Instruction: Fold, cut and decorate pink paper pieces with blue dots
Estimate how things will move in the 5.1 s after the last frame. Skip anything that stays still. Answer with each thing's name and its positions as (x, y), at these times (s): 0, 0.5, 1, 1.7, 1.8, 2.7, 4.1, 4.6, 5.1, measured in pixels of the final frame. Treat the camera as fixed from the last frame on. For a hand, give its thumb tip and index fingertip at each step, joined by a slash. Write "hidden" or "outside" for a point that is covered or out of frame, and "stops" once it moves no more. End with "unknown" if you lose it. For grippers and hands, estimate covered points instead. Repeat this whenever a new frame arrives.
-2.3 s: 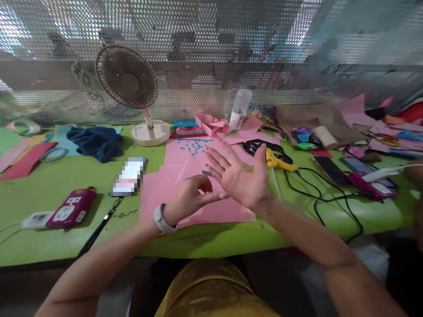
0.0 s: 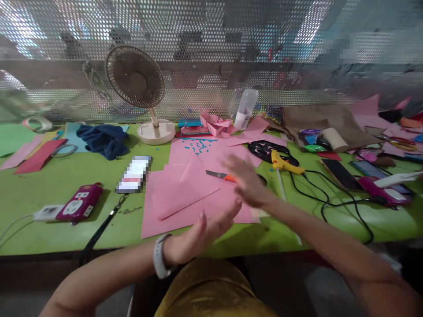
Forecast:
orange utility knife: (229, 178) (236, 173) (220, 174) (231, 175) (228, 169) (234, 175) (234, 187) (232, 190) (227, 191)
right hand: (228, 197)/(215, 169) (237, 176)/(230, 171) (220, 172)/(215, 169) (228, 171)/(226, 172) (226, 174)/(226, 169) (232, 179)/(227, 171) (234, 190)/(227, 184) (232, 193)/(226, 185) (228, 195)/(223, 187)

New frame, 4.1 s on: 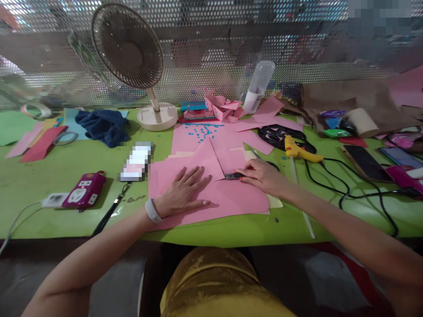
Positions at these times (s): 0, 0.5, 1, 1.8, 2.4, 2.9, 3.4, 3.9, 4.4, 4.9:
orange utility knife: (242, 176) (240, 179) (235, 180) (231, 178) (232, 178) (226, 181) (219, 183) (216, 185) (211, 185) (208, 188)
right hand: (242, 179)/(234, 173) (240, 182)/(233, 173) (235, 184)/(230, 176) (232, 183)/(229, 174) (229, 183)/(228, 176) (227, 185)/(224, 179) (220, 188)/(217, 182) (215, 189)/(211, 183) (210, 192)/(207, 186) (206, 193)/(203, 187)

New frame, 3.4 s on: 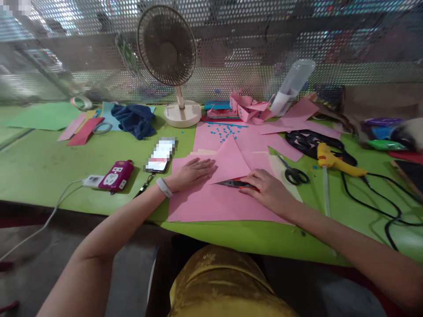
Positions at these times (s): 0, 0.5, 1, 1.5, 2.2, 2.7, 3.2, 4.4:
orange utility knife: (239, 184) (235, 186) (230, 185) (226, 187) (227, 188) (229, 185) (221, 190) (255, 199)
left hand: (208, 177)/(218, 167) (208, 177)/(218, 168) (207, 178)/(218, 167) (207, 177)/(218, 168) (207, 177)/(217, 168) (206, 178)/(217, 168) (208, 178)/(217, 169) (211, 186)/(219, 159)
right hand: (242, 189)/(238, 183) (236, 189)/(233, 183) (231, 191)/(228, 185) (226, 192)/(223, 186) (231, 194)/(227, 186) (225, 191)/(223, 185) (216, 195)/(215, 189) (229, 177)/(228, 163)

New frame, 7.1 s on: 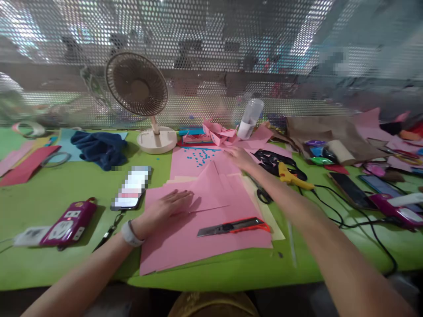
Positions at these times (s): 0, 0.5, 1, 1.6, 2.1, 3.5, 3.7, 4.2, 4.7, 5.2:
orange utility knife: (235, 226) (235, 226) (235, 226) (234, 227) (246, 163) (247, 169) stops
folded pink paper triangle: (205, 191) (203, 195) (206, 199) (210, 194) (210, 194) (210, 219) (207, 221) (203, 209) (213, 207) (221, 202)
left hand: (188, 215)/(197, 196) (186, 202)/(187, 181) (187, 204)/(189, 194) (194, 215)/(202, 199) (191, 217)/(200, 200) (186, 206)/(191, 197) (186, 207)/(192, 199) (197, 213)/(206, 200) (207, 210)/(213, 205) (186, 206)/(196, 201)

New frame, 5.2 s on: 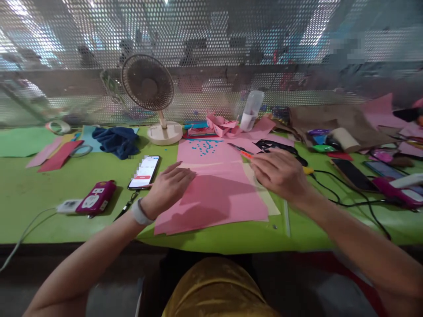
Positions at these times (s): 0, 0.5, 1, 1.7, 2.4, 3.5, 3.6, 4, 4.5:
folded pink paper triangle: (219, 177) (207, 176) (211, 177) (213, 184) (209, 183) (219, 182) (220, 182) (220, 183) (216, 186)
left hand: (190, 179)/(198, 177) (163, 175)/(173, 171) (197, 183)/(203, 173) (200, 188)/(191, 193) (187, 187)/(175, 191) (219, 218)/(221, 190) stops
right hand: (250, 169)/(245, 165) (245, 173)/(239, 172) (227, 175)/(222, 172) (227, 193)/(227, 194) (227, 191)/(231, 194) (235, 192)/(238, 195) (238, 192)/(241, 195) (248, 192)/(255, 194) (217, 214)/(217, 189)

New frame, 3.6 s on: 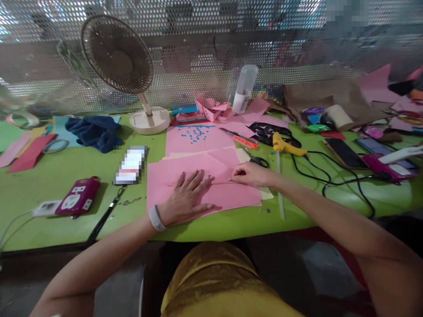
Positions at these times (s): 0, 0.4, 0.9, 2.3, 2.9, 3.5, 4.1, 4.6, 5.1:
folded pink paper triangle: (211, 172) (212, 172) (208, 176) (212, 175) (208, 175) (206, 177) stops
left hand: (212, 208)/(213, 180) (213, 208)/(213, 179) (214, 210)/(211, 179) (214, 209)/(211, 178) (213, 209)/(209, 177) (189, 212)/(184, 179) (191, 188)/(197, 181) (189, 189)/(193, 186) (191, 184)/(193, 184)
right hand: (231, 180)/(235, 183) (241, 179)/(248, 181) (209, 204)/(209, 179) (219, 203)/(219, 175) (211, 204)/(206, 181) (236, 204)/(233, 176) (224, 185)/(219, 184) stops

